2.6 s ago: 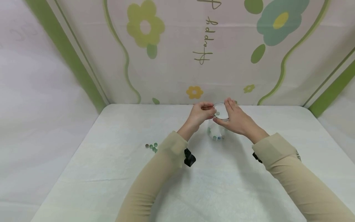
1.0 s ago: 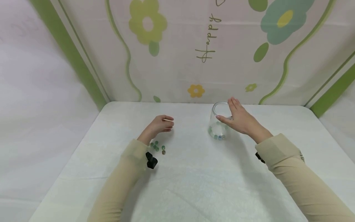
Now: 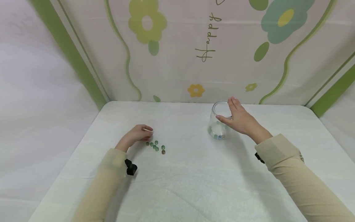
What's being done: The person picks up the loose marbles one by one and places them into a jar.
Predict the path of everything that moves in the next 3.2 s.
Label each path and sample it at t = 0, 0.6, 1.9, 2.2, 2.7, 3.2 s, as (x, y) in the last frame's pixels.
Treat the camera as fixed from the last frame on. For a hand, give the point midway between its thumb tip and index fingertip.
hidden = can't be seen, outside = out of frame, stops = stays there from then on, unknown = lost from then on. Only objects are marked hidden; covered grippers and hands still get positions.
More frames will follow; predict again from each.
brownish green glass marble: (148, 143) (148, 143) (148, 141) (148, 137) (157, 124) hidden
left hand: (151, 133) (147, 139) (147, 139) (147, 134) (154, 120) unknown

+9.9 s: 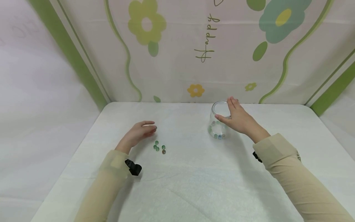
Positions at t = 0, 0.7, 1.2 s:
green glass marble: (156, 128) (168, 114) hidden
left hand: (154, 126) (166, 112) unknown

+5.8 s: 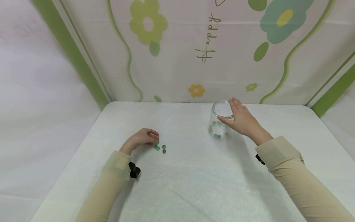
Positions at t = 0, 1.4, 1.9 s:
green glass marble: (158, 142) (167, 124) hidden
left hand: (157, 139) (165, 122) unknown

